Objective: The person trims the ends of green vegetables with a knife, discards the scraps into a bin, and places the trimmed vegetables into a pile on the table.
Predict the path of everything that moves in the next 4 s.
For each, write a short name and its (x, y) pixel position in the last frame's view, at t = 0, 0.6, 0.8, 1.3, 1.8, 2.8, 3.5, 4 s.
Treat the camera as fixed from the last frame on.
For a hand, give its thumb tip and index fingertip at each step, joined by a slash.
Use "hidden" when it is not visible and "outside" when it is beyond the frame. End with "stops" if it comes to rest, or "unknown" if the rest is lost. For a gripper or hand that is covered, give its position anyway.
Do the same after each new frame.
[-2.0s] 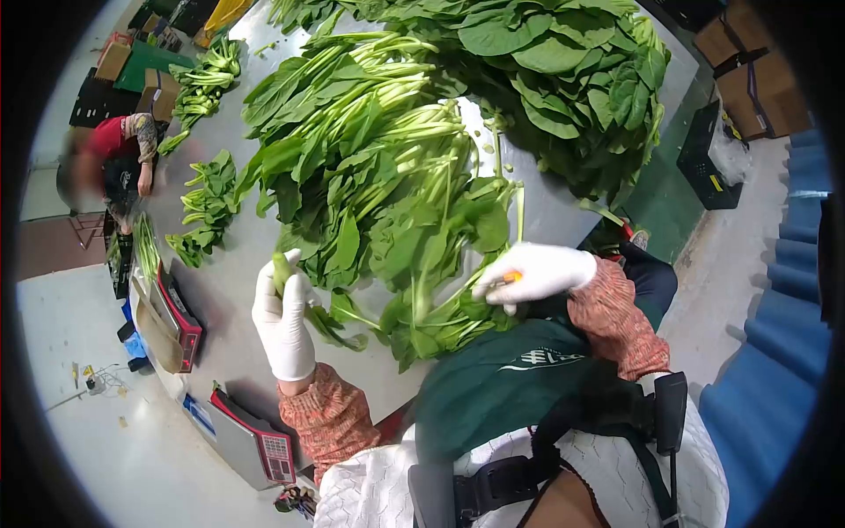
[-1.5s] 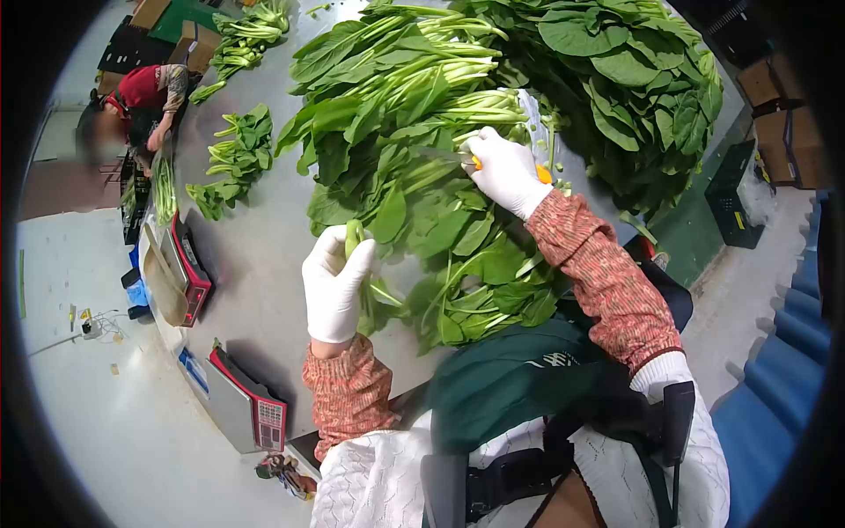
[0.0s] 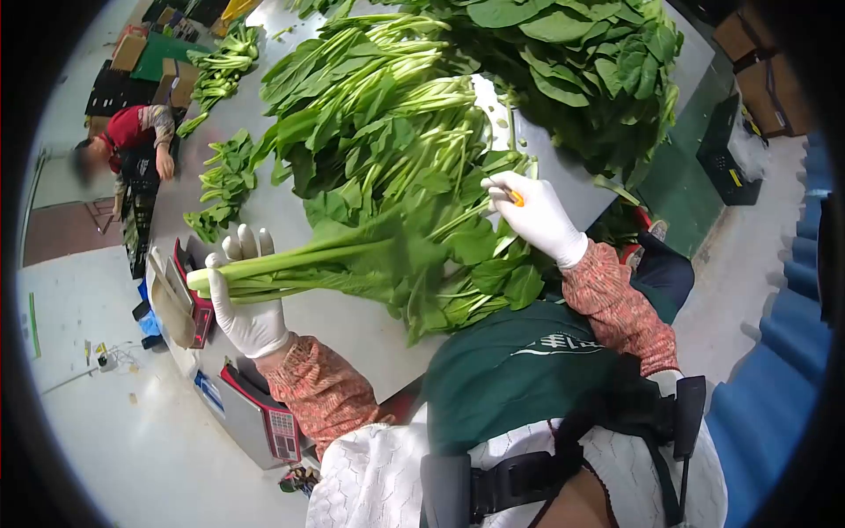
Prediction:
knife with orange handle: (515, 198) (475, 207) (506, 223) (453, 159) (519, 186) (506, 175) (483, 199) (526, 222)
bunch of leafy green stalks: (323, 265) (276, 292) (279, 281) (307, 261) (433, 240) (241, 346) (234, 349) (249, 318)
left hand: (212, 277)/(212, 259) (229, 274)/(223, 270) (247, 256)/(242, 254) (322, 232)/(310, 231) (428, 230)/(428, 198) (220, 349)/(209, 321) (204, 359)/(191, 332) (207, 355)/(204, 348)
right hand: (500, 200)/(489, 184) (462, 217)/(459, 208) (492, 239)/(485, 233) (431, 173)/(434, 159) (472, 199)/(471, 189) (485, 190)/(480, 194) (458, 205)/(456, 201) (499, 222)/(489, 213)

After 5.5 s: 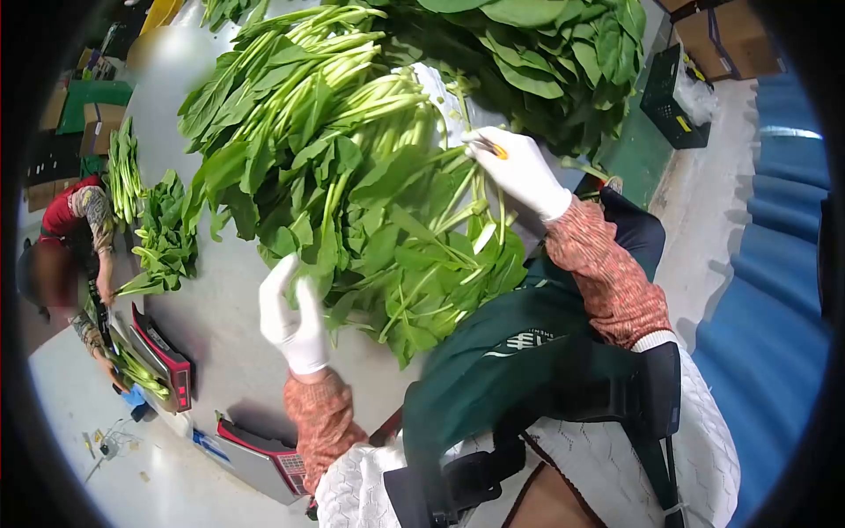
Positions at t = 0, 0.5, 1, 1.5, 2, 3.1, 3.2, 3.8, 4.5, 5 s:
knife with orange handle: (496, 149) (492, 208) (474, 122) (555, 202) (533, 157) (526, 227) (524, 212) (471, 191) (524, 140) (529, 242)
bunch of leafy green stalks: hidden hidden (446, 198) (505, 197) (367, 334) (494, 271) (483, 281) (357, 285) (374, 304) (478, 280)
left hand: (301, 281)/(283, 258) (458, 287)/(444, 253) (448, 266)/(437, 248) (504, 204)/(492, 188) (325, 340)/(327, 302) (487, 263)/(500, 232) (478, 262)/(478, 240) (354, 272)/(346, 259) (365, 276)/(355, 266) (471, 272)/(470, 246)
right hand: (475, 154)/(468, 140) (481, 214)/(472, 204) (452, 130)/(454, 123) (553, 199)/(547, 166) (517, 154)/(510, 148) (518, 229)/(501, 201) (510, 215)/(497, 197) (472, 200)/(467, 192) (483, 149)/(480, 128) (528, 237)/(507, 204)

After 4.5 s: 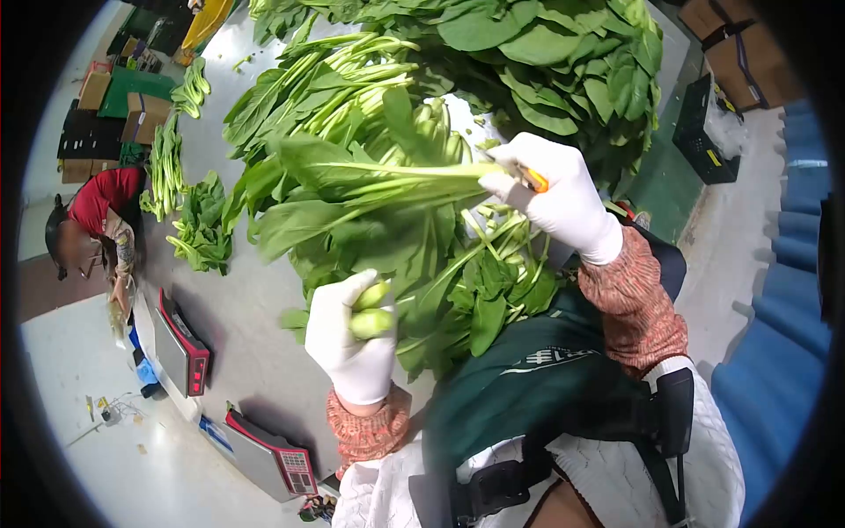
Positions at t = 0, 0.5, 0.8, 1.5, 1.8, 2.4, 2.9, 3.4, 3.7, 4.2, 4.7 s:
knife with orange handle: (531, 177) (533, 273) (557, 239) (538, 226) (508, 178) (555, 206) (509, 240) (485, 189) (406, 159) (431, 185) (486, 220)
bunch of leafy green stalks: (383, 314) (499, 312) (485, 329) (349, 347) (366, 345) (488, 285) (487, 291) (296, 355) (288, 330) (390, 270) (359, 316)
left hand: (379, 290)/(370, 279) (474, 295)/(472, 272) (470, 310)/(466, 282) (340, 334)/(330, 308) (343, 341)/(333, 322) (476, 285)/(468, 265) (471, 289)/(467, 274) (228, 366)/(192, 314) (298, 318)/(278, 287) (391, 260)/(371, 236) (367, 298)/(334, 281)
right hand: (493, 184)/(491, 164) (533, 268)/(513, 236) (528, 243)/(516, 221) (523, 232)/(519, 216) (503, 188)/(504, 176) (523, 213)/(513, 175) (503, 238)/(499, 226) (469, 191)/(466, 187) (394, 167)/(409, 162) (394, 217)/(402, 214) (469, 220)/(462, 211)

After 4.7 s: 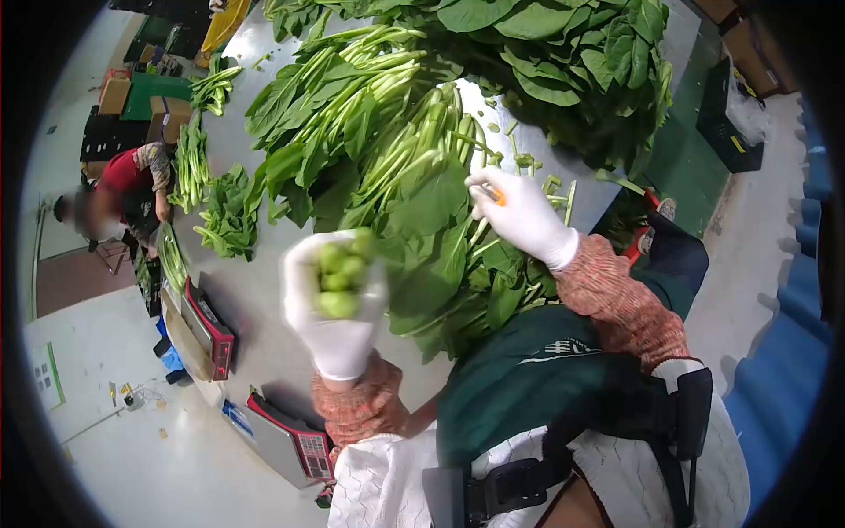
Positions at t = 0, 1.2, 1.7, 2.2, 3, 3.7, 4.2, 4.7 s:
knife with orange handle: (494, 194) (382, 235) (458, 207) (513, 204) (477, 240) (555, 226) (652, 228) (680, 218)
bunch of leafy green stalks: (357, 275) (329, 342) (294, 324) (229, 280) (219, 258) hidden hidden hidden
heap of leaf and stem scraps: (491, 288) (491, 288) (491, 288) (491, 288) (470, 280) (509, 264) (619, 254) (637, 210)
left hand: (368, 261)/(334, 241) (216, 356)/(201, 320) (224, 329)/(220, 315) (169, 288)/(182, 283) (471, 341)/(432, 282) (489, 305)/(493, 273) (592, 277)/(607, 246) (658, 277)/(668, 249)
right hand: (476, 194)/(470, 186) (355, 258)/(345, 248) (432, 216)/(426, 216) (492, 206)/(487, 207) (461, 245)/(448, 214) (511, 251)/(505, 231) (628, 229)/(620, 208) (670, 210)/(672, 193)

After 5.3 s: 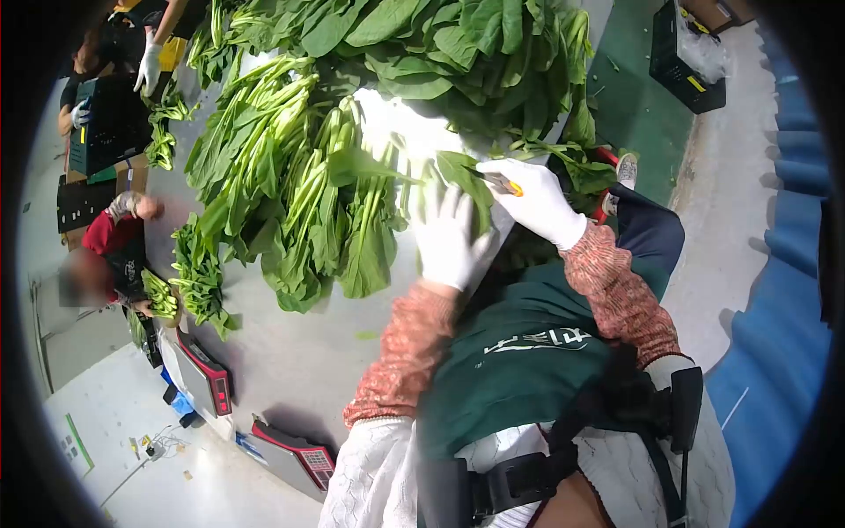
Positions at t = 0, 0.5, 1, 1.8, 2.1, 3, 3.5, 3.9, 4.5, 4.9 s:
knife with orange handle: (504, 183) (482, 185) (527, 185) (449, 234) (454, 209) (464, 238) (487, 186) (453, 205) (393, 184) (399, 218)
bunch of leafy green stalks: hidden (468, 250) (427, 252) (408, 290) (317, 311) (384, 212) (400, 251) (399, 257) (324, 294) (321, 283)
left hand: (488, 230)/(468, 197) (456, 237)/(453, 239) (416, 211)/(424, 202) (435, 276)/(437, 242) (323, 282)/(323, 260) (378, 195)/(370, 174) (410, 242)/(402, 230) (415, 256)/(415, 229) (326, 300)/(317, 250) (325, 253)/(328, 246)
right hand: (494, 187)/(485, 168) (458, 195)/(469, 176) (515, 190)/(535, 189) (428, 255)/(417, 234) (439, 221)/(454, 208) (436, 238)/(431, 223) (466, 194)/(451, 178) (419, 232)/(418, 223) (374, 192)/(405, 190) (373, 232)/(397, 230)

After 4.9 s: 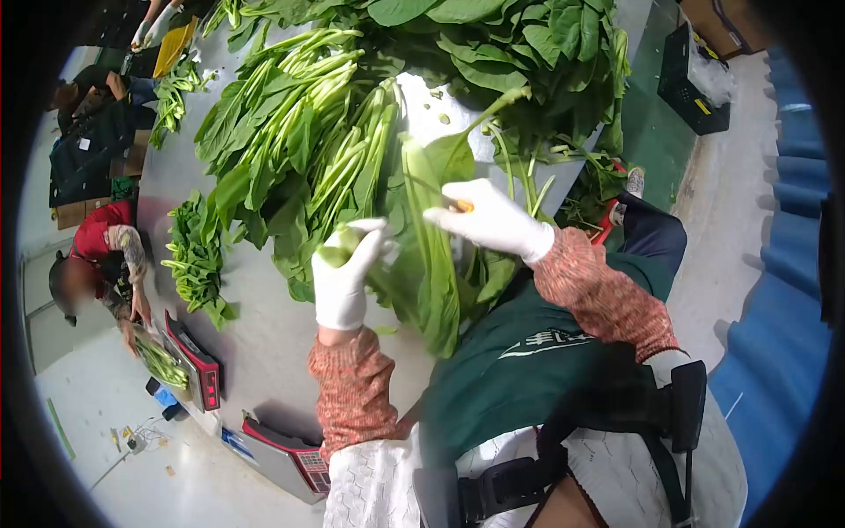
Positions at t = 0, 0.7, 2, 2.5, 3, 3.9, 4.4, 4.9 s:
knife with orange handle: (457, 205) (492, 217) (416, 124) (450, 123) (536, 152) (470, 167) (373, 157) (431, 183)
bunch of leafy green stalks: (370, 268) (430, 260) (292, 369) (298, 312) (417, 215) (369, 265) (306, 339) (341, 280)
left hand: (379, 234)/(379, 227) (442, 252)/(435, 229) (271, 337)/(265, 334) (314, 281)/(298, 274) (427, 207)/(417, 183) (378, 269)/(373, 223) (317, 329)/(283, 290) (403, 272)/(394, 245)
right hand: (429, 217)/(451, 217) (498, 218)/(493, 208) (397, 138)/(406, 120) (422, 141)/(418, 123) (504, 167)/(485, 134) (439, 180)/(422, 171) (375, 161)/(373, 158) (398, 214)/(400, 220)

